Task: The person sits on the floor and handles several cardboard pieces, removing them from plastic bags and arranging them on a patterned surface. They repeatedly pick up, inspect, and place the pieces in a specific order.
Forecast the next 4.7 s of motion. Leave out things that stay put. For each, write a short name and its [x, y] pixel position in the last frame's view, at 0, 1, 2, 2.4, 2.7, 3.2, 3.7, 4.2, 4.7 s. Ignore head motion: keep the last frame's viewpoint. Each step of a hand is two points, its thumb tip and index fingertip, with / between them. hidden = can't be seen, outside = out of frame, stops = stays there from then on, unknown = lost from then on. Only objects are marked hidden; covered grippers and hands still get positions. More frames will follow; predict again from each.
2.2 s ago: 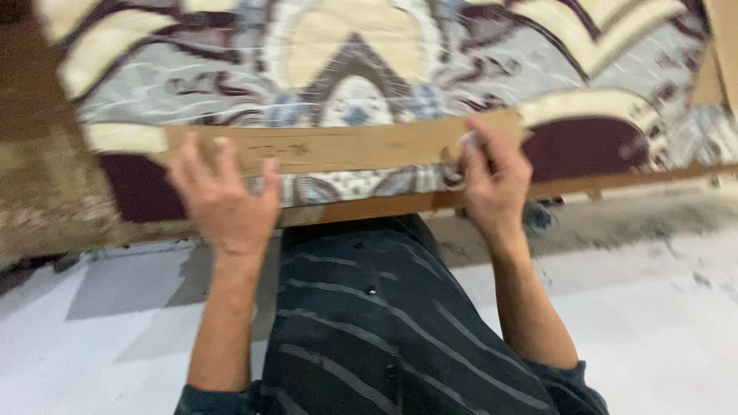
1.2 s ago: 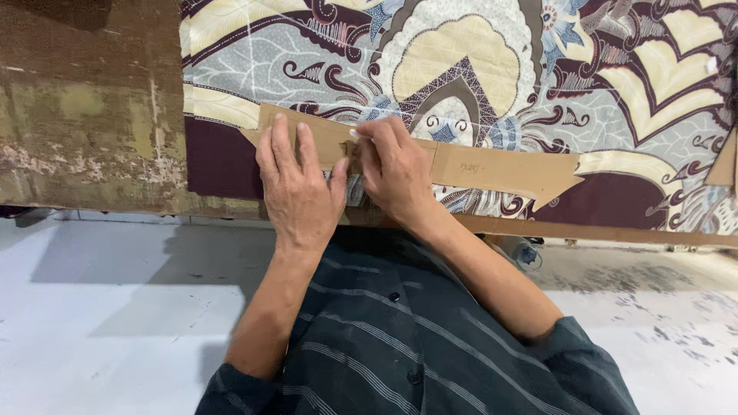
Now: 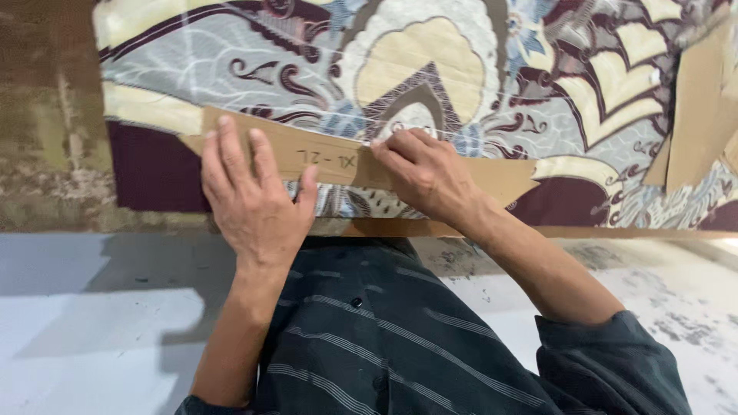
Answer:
white tailor's chalk: [371, 144] [462, 156] [564, 165] [571, 166] [561, 175] [565, 178] [568, 186] [570, 194] [545, 199]
left hand: [312, 165]/[255, 131] [445, 232]/[445, 177] [506, 225]/[521, 177] [542, 191]/[562, 168] [541, 189]/[559, 167] [534, 195]/[551, 183] [529, 197]/[548, 185] [540, 196]/[560, 188] [518, 201]/[559, 186]
right hand: [385, 163]/[369, 142] [476, 178]/[467, 156] [570, 172]/[574, 161] [568, 171]/[581, 163] [557, 183]/[565, 176] [567, 191]/[578, 179] [552, 193]/[563, 183] [568, 194]/[578, 189] [537, 207]/[539, 204]

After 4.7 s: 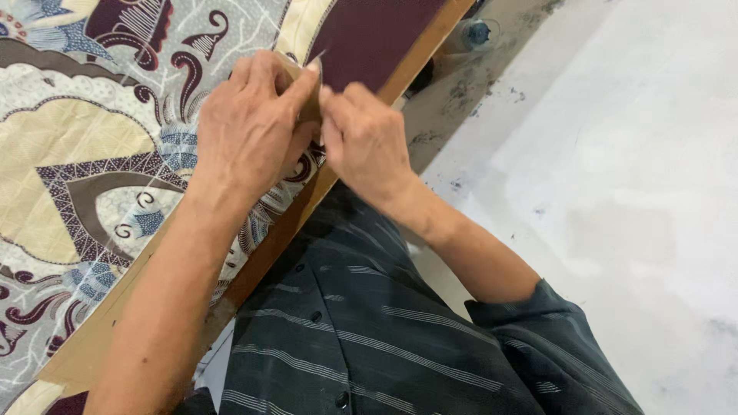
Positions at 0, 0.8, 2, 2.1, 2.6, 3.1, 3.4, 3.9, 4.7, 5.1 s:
white tailor's chalk: [322, 92] [302, 134] hidden hidden [146, 326] [176, 289] hidden hidden [284, 159] [300, 158]
left hand: [307, 125]/[314, 62] [286, 118]/[307, 64] [91, 385]/[87, 357] [91, 383]/[90, 354] [92, 386]/[92, 348] [96, 356]/[106, 314] [144, 302]/[143, 267] [216, 266]/[188, 232] [269, 257]/[210, 223] [266, 253]/[208, 220]
right hand: [325, 112]/[323, 105] [315, 150]/[306, 133] [133, 378]/[98, 395] [125, 384]/[91, 401] [170, 317]/[134, 333] [198, 279]/[165, 292] [219, 263]/[188, 270] [249, 224]/[220, 226] [307, 155]/[285, 154] [316, 147]/[293, 151]

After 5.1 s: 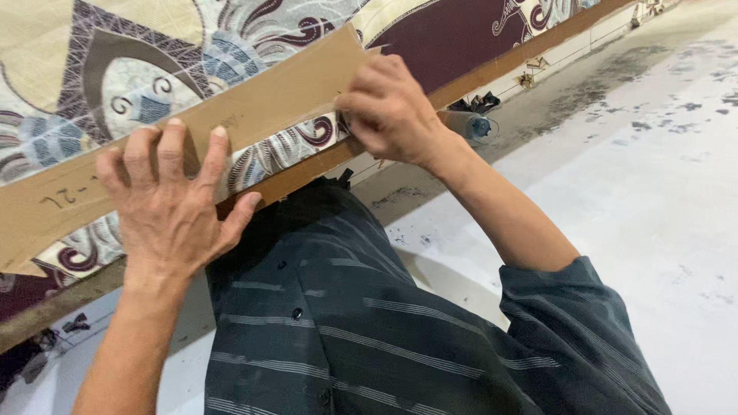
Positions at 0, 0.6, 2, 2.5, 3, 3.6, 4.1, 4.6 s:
white tailor's chalk: [339, 114] [21, 260] hidden outside outside outside outside outside
left hand: [255, 197]/[219, 135] outside outside outside outside [116, 287]/[23, 236] [126, 293]/[36, 239] [115, 290]/[34, 241]
right hand: [356, 113]/[338, 103] [39, 256]/[29, 244] outside outside outside outside outside outside

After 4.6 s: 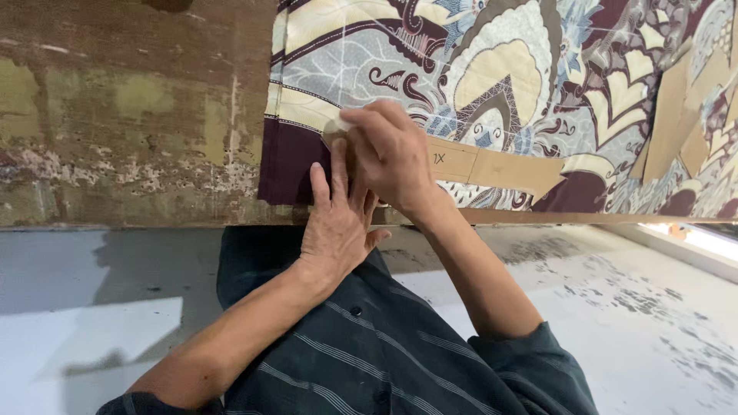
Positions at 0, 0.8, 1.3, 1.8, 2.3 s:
long cardboard collar template: [461, 163] [461, 163] [461, 163] [469, 184] [456, 209]
white tailor's chalk: [344, 120] [300, 125] [375, 103] [536, 199] [526, 209]
left hand: [386, 227]/[371, 164] [389, 229]/[372, 171] [404, 207]/[390, 153] [436, 184]/[442, 172] [498, 243]/[488, 208]
right hand: [352, 128]/[347, 112] [328, 136]/[315, 121] [387, 119]/[384, 100] [538, 196]/[540, 189] [511, 206]/[527, 190]

